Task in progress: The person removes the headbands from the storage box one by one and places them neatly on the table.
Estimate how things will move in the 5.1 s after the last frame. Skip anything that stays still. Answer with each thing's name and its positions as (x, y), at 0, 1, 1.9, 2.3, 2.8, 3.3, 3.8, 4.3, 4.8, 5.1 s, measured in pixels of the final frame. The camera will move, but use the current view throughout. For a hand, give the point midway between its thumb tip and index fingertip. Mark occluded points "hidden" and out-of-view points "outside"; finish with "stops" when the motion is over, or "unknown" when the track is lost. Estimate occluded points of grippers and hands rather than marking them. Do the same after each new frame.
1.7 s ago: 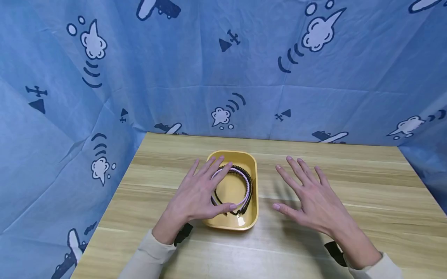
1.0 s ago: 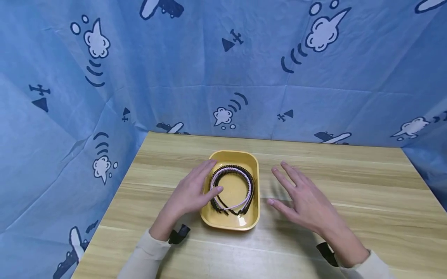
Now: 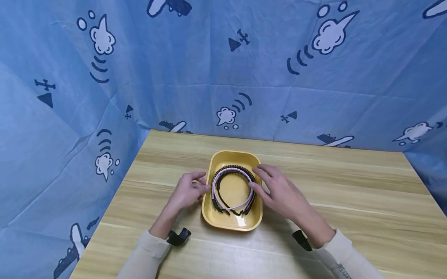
dark brown toothed headband: (232, 166) (232, 166) (232, 166) (223, 173) (221, 174) (219, 176) (221, 173) (219, 174) (217, 177) (216, 176)
left hand: (216, 180) (219, 185) (223, 189) stops
right hand: (259, 177) (242, 166) (236, 167) (239, 173) (239, 176) (237, 177) (236, 174) (234, 175) stops

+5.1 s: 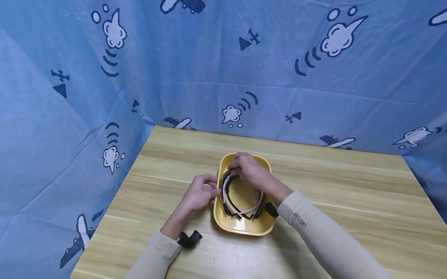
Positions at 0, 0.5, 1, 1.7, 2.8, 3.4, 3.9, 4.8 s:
dark brown toothed headband: (230, 170) (230, 165) (236, 162) (243, 160) (248, 161) (267, 161) (278, 160) (283, 160)
right hand: (237, 171) (237, 165) (243, 161) (252, 160) (255, 163) (274, 162) (285, 160) (291, 161)

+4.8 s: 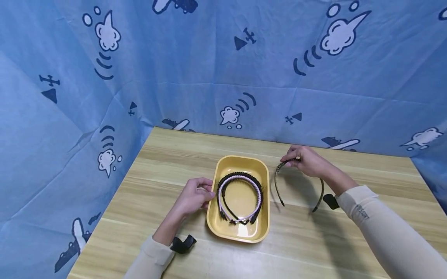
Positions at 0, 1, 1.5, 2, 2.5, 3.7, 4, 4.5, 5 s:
dark brown toothed headband: (282, 164) (278, 165) (277, 165) (277, 165) (277, 166) (277, 165) (278, 165) (293, 165) (293, 165)
right hand: (291, 164) (286, 165) (285, 165) (285, 165) (284, 166) (285, 165) (287, 162) (286, 160) (277, 164)

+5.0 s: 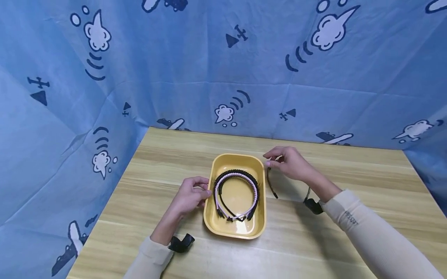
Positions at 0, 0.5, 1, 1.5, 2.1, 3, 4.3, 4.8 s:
lilac headband with black tips: (235, 174) (235, 174) (235, 174) (235, 174) (235, 174) (235, 174) (222, 175) (221, 175)
right hand: (272, 161) (262, 163) (252, 163) (240, 163) (228, 166) (231, 171) (232, 178) (232, 176)

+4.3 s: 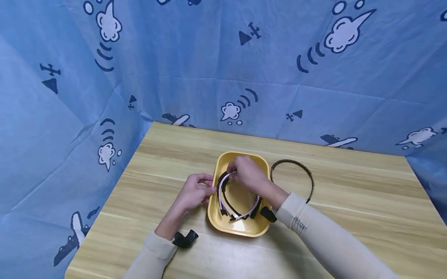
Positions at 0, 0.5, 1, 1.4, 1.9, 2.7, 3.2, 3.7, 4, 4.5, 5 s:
lilac headband with black tips: (229, 173) (229, 173) (230, 176) (225, 179) (225, 178) (236, 169) (255, 165) (272, 165) (281, 164) (297, 164) (310, 163)
right hand: (237, 176) (238, 174) (238, 177) (234, 181) (235, 178) (246, 168) (261, 166) (274, 166) (282, 166) (296, 166) (308, 165)

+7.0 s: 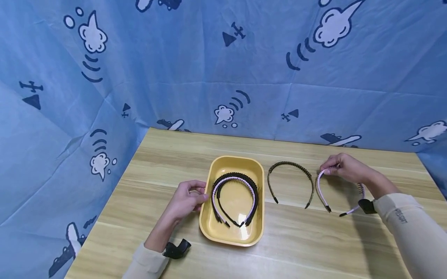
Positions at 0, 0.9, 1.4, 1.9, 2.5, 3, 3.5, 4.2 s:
lilac headband with black tips: (323, 172) (319, 171) (317, 172) (315, 171) (314, 171) (312, 178) stops
right hand: (329, 172) (323, 173) (323, 173) (323, 172) (323, 171) (320, 164) (315, 160) (297, 164)

